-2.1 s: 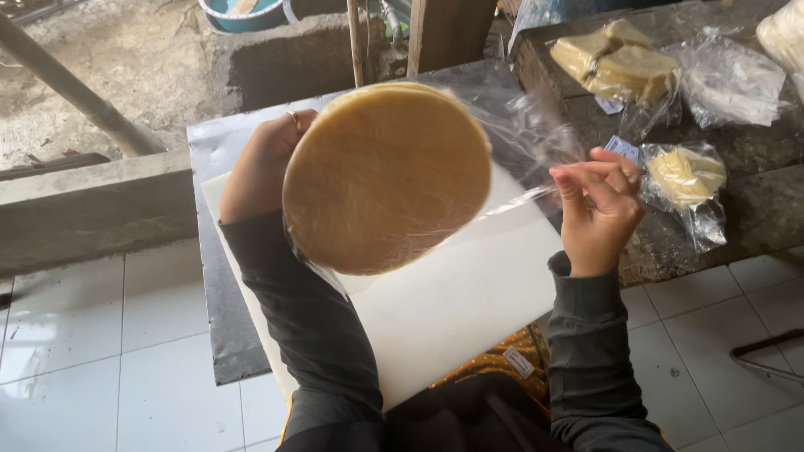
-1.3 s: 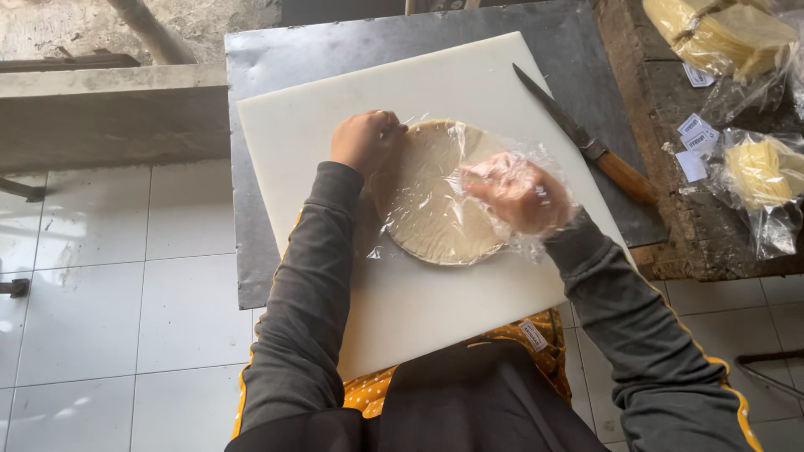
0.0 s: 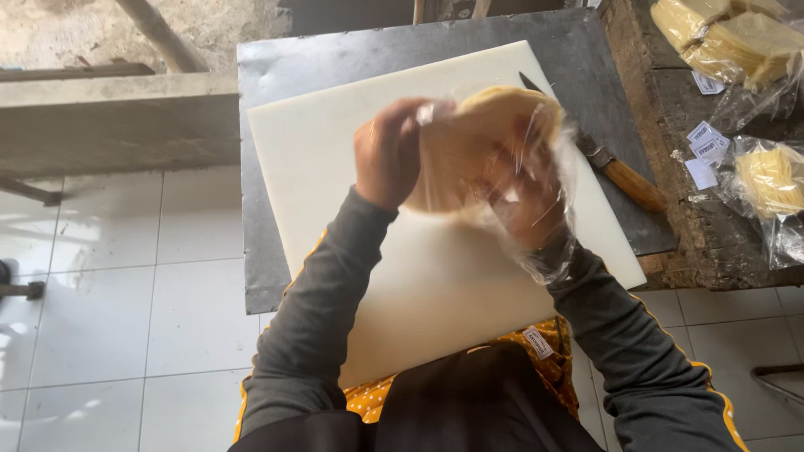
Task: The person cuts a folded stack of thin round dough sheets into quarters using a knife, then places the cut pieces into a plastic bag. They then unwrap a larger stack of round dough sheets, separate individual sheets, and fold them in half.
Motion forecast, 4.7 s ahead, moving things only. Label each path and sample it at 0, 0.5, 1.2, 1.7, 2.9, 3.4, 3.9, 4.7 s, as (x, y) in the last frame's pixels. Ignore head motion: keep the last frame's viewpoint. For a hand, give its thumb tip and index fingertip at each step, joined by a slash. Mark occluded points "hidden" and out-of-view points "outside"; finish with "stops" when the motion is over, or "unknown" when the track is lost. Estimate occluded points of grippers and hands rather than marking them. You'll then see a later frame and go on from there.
stack of round dough sheets: (475, 153) (425, 217) (409, 181) (409, 181) (410, 198) (405, 200) (406, 201) (411, 207)
clear plastic bag: (492, 176) (438, 225) (426, 190) (438, 216) (439, 209) (440, 210) (439, 211) (449, 219)
small white printed label: hidden (439, 227) (412, 190) (412, 190) (405, 207) (395, 214) (383, 215) (582, 272)
left hand: (417, 115)/(418, 110) (339, 243)/(353, 244) (467, 258)/(472, 239) (508, 296)/(513, 283) (359, 167)/(354, 172) stops
right hand: (480, 184)/(498, 148) (487, 255)/(486, 238) (466, 248)/(453, 223) (432, 262)/(425, 172) (418, 244)/(417, 231) (412, 230)/(405, 220) (410, 242)/(406, 225) (572, 257)/(564, 256)

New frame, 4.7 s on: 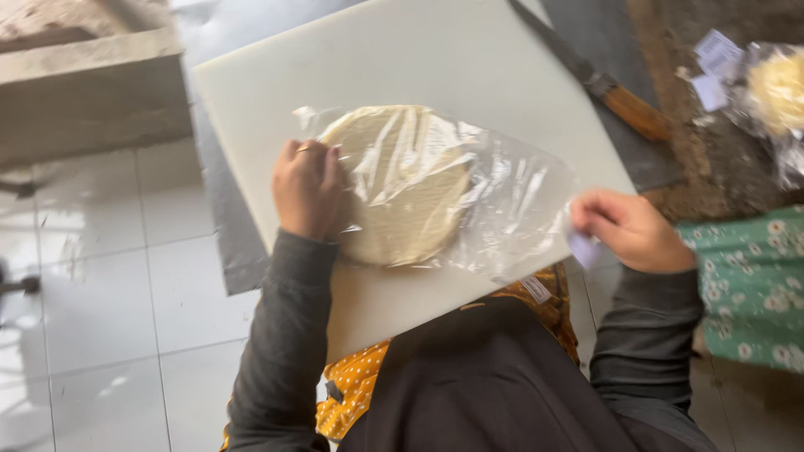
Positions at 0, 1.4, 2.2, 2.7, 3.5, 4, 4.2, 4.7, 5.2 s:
stack of round dough sheets: (394, 186) (441, 188) (473, 248) (481, 224) (499, 196) (492, 223) (477, 232) (617, 69) (470, 132)
clear plastic bag: (440, 192) (463, 193) (519, 249) (537, 243) (547, 194) (543, 211) (506, 221) (222, 107) (413, 223)
left hand: (333, 150)/(327, 155) (356, 126)/(361, 126) (432, 200)/(433, 184) (431, 146)/(428, 145) (517, 140)/(521, 133) (452, 123)/(456, 82) (388, 94)/(401, 85) outside (411, 273)/(391, 255)
right hand: (575, 220)/(566, 220) (488, 183)/(506, 164) (526, 223)/(536, 223) (521, 221)/(512, 203) (524, 199)/(513, 151) (569, 207)/(561, 184) (562, 214)/(556, 202) (625, 131)/(638, 111) (531, 274)/(631, 97)

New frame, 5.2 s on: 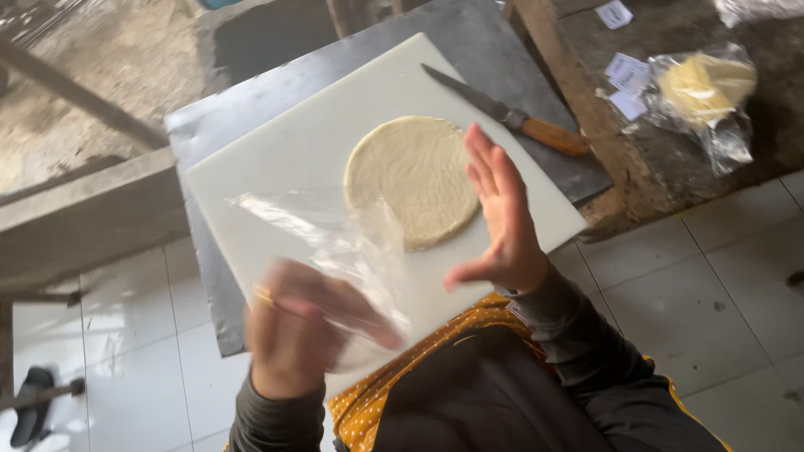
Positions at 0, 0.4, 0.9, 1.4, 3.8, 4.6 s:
stack of round dough sheets: (413, 181) (413, 181) (413, 181) (413, 181) (413, 181) (356, 131)
clear plastic bag: (333, 257) (498, 193) (414, 226) (403, 269) outside (644, 0)
white cutting board: (381, 211) (381, 211) (381, 211) (381, 211) (387, 191) (396, 189)
left hand: (332, 297)/(318, 285) (411, 296)/(400, 258) (312, 329)/(309, 298) (353, 402)/(382, 311) (385, 212)/(357, 174) (315, 153)/(312, 155)
right hand: (452, 292)/(497, 140) (473, 259)/(478, 252) (564, 216)/(559, 220) (484, 296)/(478, 289) outside (384, 175)/(342, 151)

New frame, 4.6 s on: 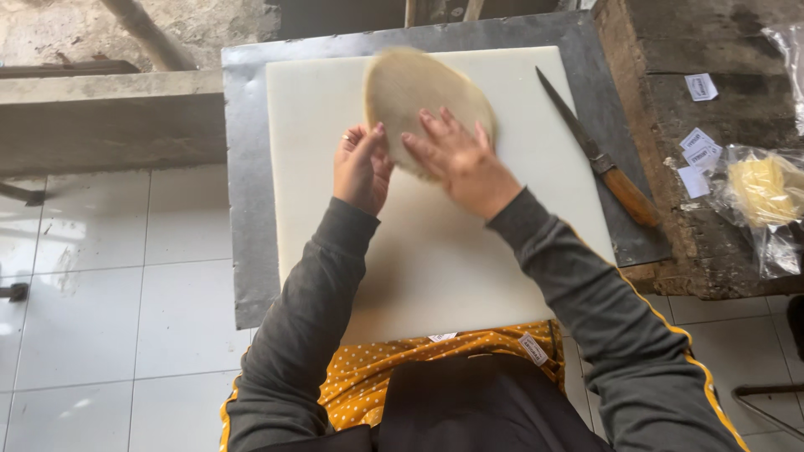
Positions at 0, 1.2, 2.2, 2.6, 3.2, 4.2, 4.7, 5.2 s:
stack of round dough sheets: (430, 113) (436, 97) (439, 102) (442, 118) stops
left hand: (374, 125)/(368, 125) (417, 148)/(420, 153) (418, 149)/(408, 143) (420, 142)/(389, 129) (423, 145)/(413, 145) (422, 155)/(407, 146) (433, 151)/(401, 123) (418, 138)/(399, 128)
right hand: (437, 166)/(405, 131) (434, 150)/(436, 143) (439, 133)/(441, 134) (440, 131)/(442, 134) (438, 141)/(436, 140) (441, 148)/(434, 147) (434, 141)/(440, 121) (449, 131)/(431, 117)

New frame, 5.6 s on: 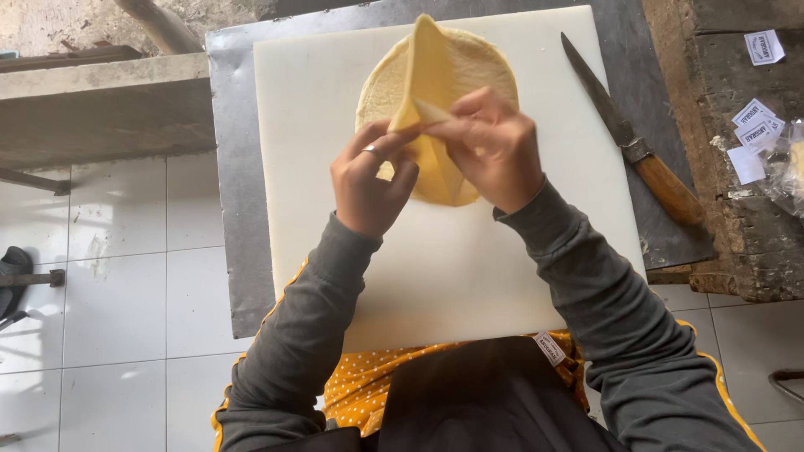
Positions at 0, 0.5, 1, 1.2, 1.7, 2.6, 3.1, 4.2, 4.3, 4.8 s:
stack of round dough sheets: (435, 107) (435, 107) (435, 107) (435, 107) (435, 107) (435, 107) (435, 107) (454, 133) (453, 130) (346, 155)
single thin round dough sheet: (460, 107) (466, 124) (644, 98) (530, 140) (468, 155) (477, 161) (494, 123) (638, 81) (630, 84) (531, 139)
thin bunch of round dough sheets: (421, 107) (435, 121) (640, 100) (504, 142) (417, 151) (414, 161) (380, 129) (459, 136) (459, 133) (348, 157)
left hand: (404, 158)/(414, 132) (427, 156)/(442, 128) (612, 158)/(620, 143) (509, 113)/(506, 107) (392, 140)/(402, 125) (398, 143)/(403, 110) (350, 122)/(344, 90) (427, 121)/(353, 81) (422, 118)/(358, 101) (310, 139)/(249, 110)
right hand: (448, 139)/(434, 124) (449, 132)/(447, 124) (627, 121)/(647, 96) (534, 100)/(543, 87) (494, 124)/(488, 111) (492, 132)/(477, 112) (537, 108)/(528, 83) (660, 83)/(674, 43) (651, 86)/(660, 45) (550, 142)/(528, 103)

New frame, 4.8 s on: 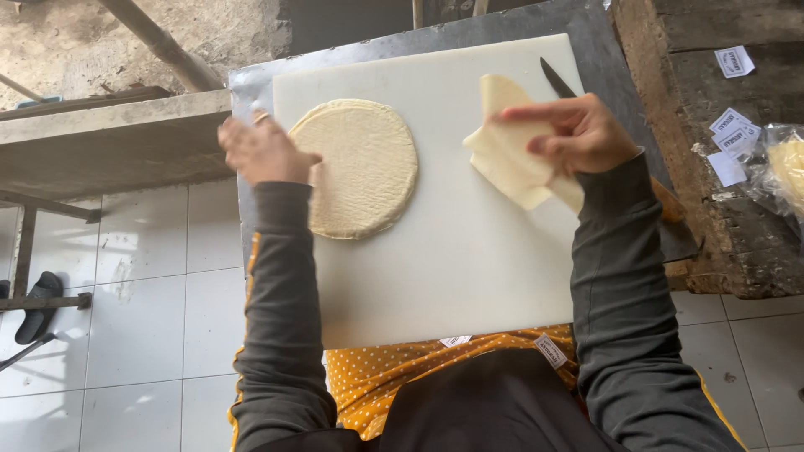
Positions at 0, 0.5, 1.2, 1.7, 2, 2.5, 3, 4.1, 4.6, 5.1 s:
stack of round dough sheets: (349, 168) (344, 164) (344, 164) (344, 164) (344, 164) (345, 175) (342, 181) (310, 156) stops
single thin round dough sheet: (518, 144) (453, 183) (469, 173) (479, 165) (484, 171) (479, 176) stops
thin bunch of round dough sheets: (352, 171) hidden hidden hidden hidden hidden (342, 175) (376, 112) (385, 123) (388, 126)
left hand: (317, 155)/(262, 130) (428, 171)/(409, 115) (428, 157)/(421, 101) (419, 141)/(406, 86) (439, 222)/(436, 204) (388, 162)/(364, 134) (317, 160)/(282, 162) (377, 146)/(388, 134) (403, 155)/(407, 148) (419, 166)/(415, 164)
right hand: (534, 146)/(512, 112) (526, 153)/(511, 106) (514, 143)/(525, 137) (528, 166)/(550, 112) (494, 218)/(496, 196) (486, 243)/(492, 239) (481, 212)/(490, 201) (412, 176)/(409, 117) (426, 174)/(412, 120) (431, 161)/(432, 142)

